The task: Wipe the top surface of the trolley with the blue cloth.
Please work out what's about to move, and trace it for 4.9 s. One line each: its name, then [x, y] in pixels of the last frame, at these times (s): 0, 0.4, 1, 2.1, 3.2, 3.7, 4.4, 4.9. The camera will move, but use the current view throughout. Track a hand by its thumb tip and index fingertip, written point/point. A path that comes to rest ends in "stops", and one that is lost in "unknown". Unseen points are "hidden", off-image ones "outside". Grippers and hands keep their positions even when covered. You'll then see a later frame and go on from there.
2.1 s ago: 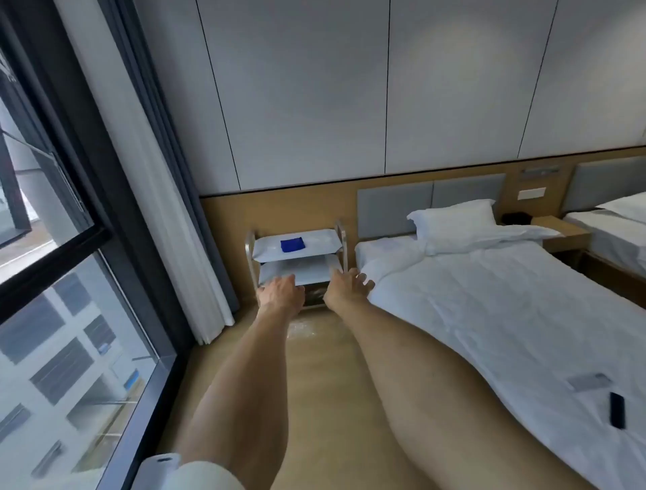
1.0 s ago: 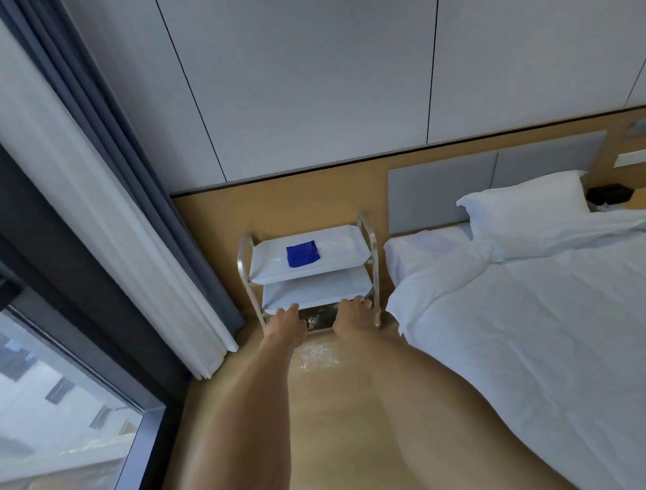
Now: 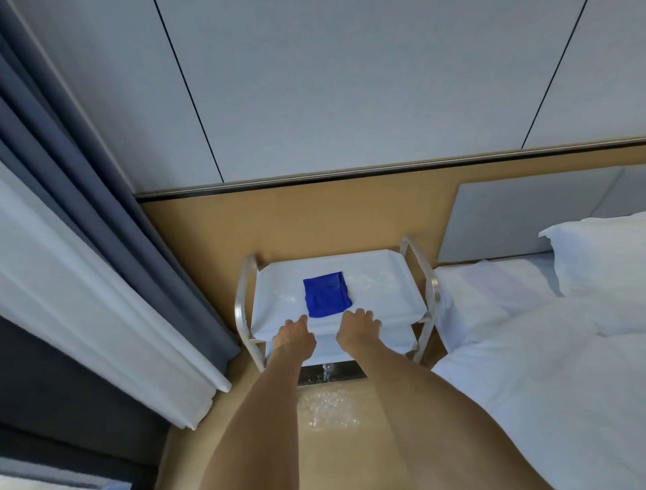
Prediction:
blue cloth: [327, 294] [327, 294] [327, 294] [301, 275] [278, 289] [272, 299] [278, 272] [273, 318]
left hand: [308, 329]/[304, 312] [301, 289]/[297, 280] [298, 294]/[297, 290] [244, 263]/[238, 255] [246, 260]/[238, 255] [245, 258]/[236, 252] [249, 257]/[241, 260] [246, 255]/[240, 258]
right hand: [344, 328]/[348, 322] [329, 291]/[331, 288] [322, 287]/[324, 275] [288, 273]/[294, 266] [259, 287]/[267, 278] [252, 300]/[258, 292] [259, 269]/[267, 261] [250, 317]/[260, 310]

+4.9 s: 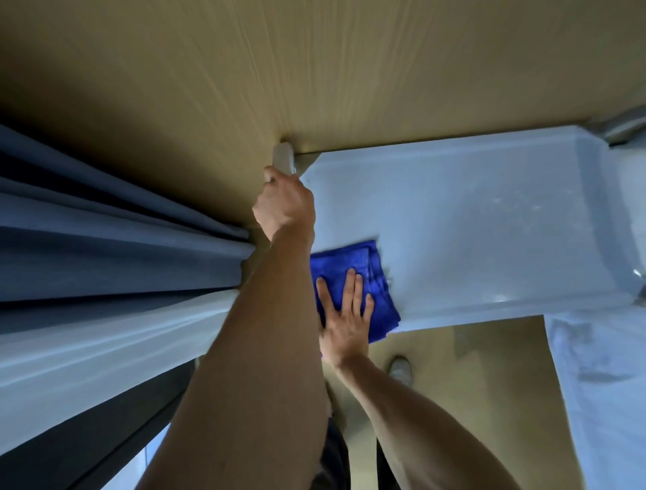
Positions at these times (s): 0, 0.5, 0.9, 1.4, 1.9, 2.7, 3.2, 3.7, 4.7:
blue cloth: [351, 292] [339, 182] [365, 302] [372, 180] [398, 293] [412, 301] [403, 173] [347, 194] [338, 206]
left hand: [287, 174]/[272, 179] [303, 170]/[281, 176] [290, 174]/[273, 179] [288, 179]/[266, 173] [290, 176]/[265, 166] [291, 174]/[266, 166] [285, 177]/[260, 166] [284, 179]/[260, 170] [289, 182]/[262, 167]
right hand: [316, 311]/[327, 285] [295, 192]/[315, 161] [339, 310]/[352, 286] [343, 175]/[359, 154] [369, 298]/[383, 274] [384, 306]/[400, 284] [373, 168]/[391, 149] [322, 206]/[326, 178] [304, 219]/[313, 186]

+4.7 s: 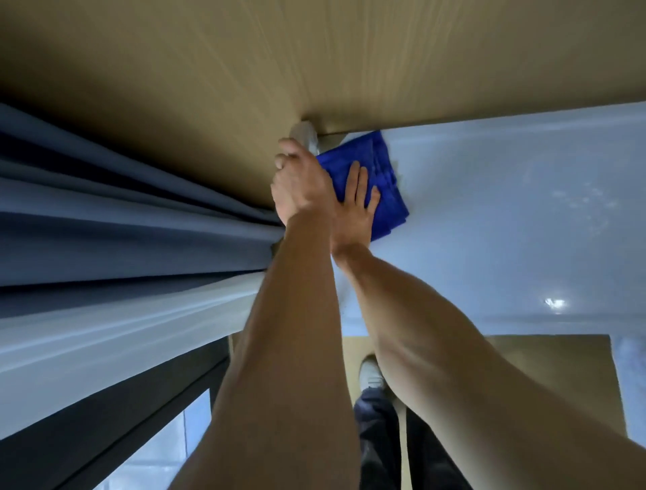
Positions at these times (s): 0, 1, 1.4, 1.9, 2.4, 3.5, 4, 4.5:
blue cloth: [360, 189] [454, 225] [470, 273] [488, 146] [524, 272] [563, 246] [563, 129] [627, 271]
left hand: [304, 163]/[276, 146] [299, 160]/[277, 145] [395, 196]/[385, 163] [406, 209]/[390, 184] [422, 200]/[392, 183] [434, 185]/[402, 171] [432, 185]/[403, 169] [542, 158]/[508, 142]
right hand: [322, 204]/[334, 167] [420, 233]/[440, 207] [437, 278]/[455, 252] [453, 140]/[473, 118] [488, 273]/[508, 245] [524, 239]/[552, 212] [537, 124]/[557, 106] [601, 275]/[613, 236]

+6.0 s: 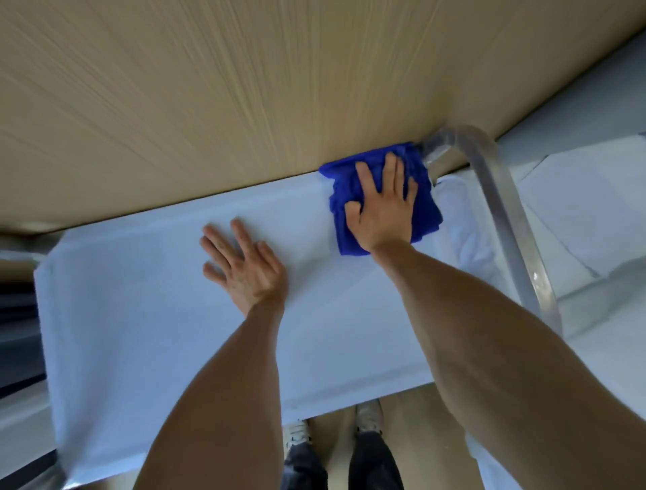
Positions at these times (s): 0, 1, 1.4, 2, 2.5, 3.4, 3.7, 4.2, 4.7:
blue cloth: [382, 198] [402, 197] [431, 328] [435, 286] [403, 197] [384, 204] [347, 211] [207, 247] [233, 336]
left hand: [256, 246]/[231, 226] [258, 247]/[232, 227] [265, 247]/[238, 228] [300, 238]/[265, 217] [300, 240]/[264, 219] [240, 256]/[232, 233] [151, 280]/[125, 257] [152, 279]/[130, 255] [90, 295]/[71, 272]
right hand: [356, 201]/[366, 166] [375, 191]/[401, 164] [409, 327]/[430, 302] [408, 282]/[431, 253] [372, 195]/[394, 161] [353, 200]/[382, 174] [310, 212]/[340, 179] [187, 263]/[193, 229] [204, 351]/[215, 313]

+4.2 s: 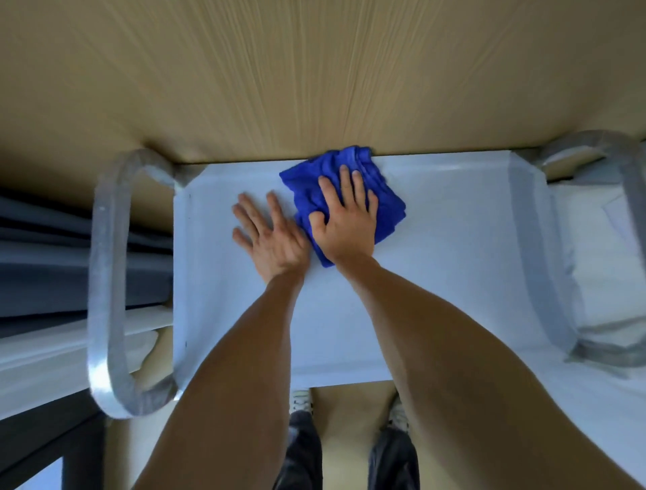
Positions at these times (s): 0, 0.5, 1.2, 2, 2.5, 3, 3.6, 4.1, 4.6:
blue cloth: [342, 203] [355, 289] [326, 273] [269, 223] [231, 355] [296, 352] [467, 335] [556, 269] [531, 211]
left hand: [286, 224]/[268, 198] [232, 227]/[216, 203] [236, 226]/[219, 200] [131, 210]/[123, 155] [123, 220]/[130, 161] [289, 247]/[245, 210] [423, 236]/[390, 192] [433, 233]/[398, 185] [430, 233]/[397, 186]
right hand: [323, 214]/[329, 185] [325, 298]/[337, 266] [300, 286]/[311, 258] [235, 224]/[251, 194] [191, 379]/[196, 340] [264, 369]/[262, 331] [448, 328]/[463, 303] [537, 254]/[559, 238] [507, 204]/[529, 188]

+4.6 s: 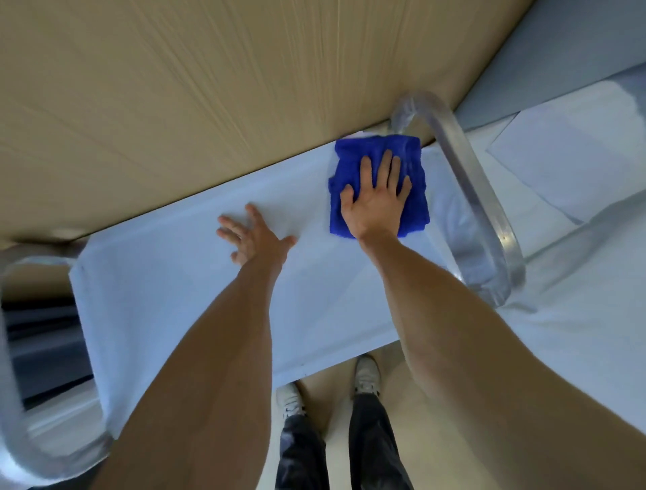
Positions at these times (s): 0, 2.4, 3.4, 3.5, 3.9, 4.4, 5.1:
blue cloth: [378, 187] [350, 419] [372, 323] [329, 338] [303, 355] [308, 367] [313, 376]
left hand: [292, 237]/[247, 204] [295, 435]/[306, 429] [262, 417]/[265, 411] [256, 416]/[259, 413] [205, 410]/[209, 400] [229, 379]/[233, 380] [266, 407]/[254, 402]
right hand: [352, 189]/[372, 165] [390, 418]/[394, 399] [352, 372]/[343, 312] [312, 383]/[299, 331] [283, 392]/[272, 348] [285, 389]/[283, 355] [282, 395]/[284, 361]

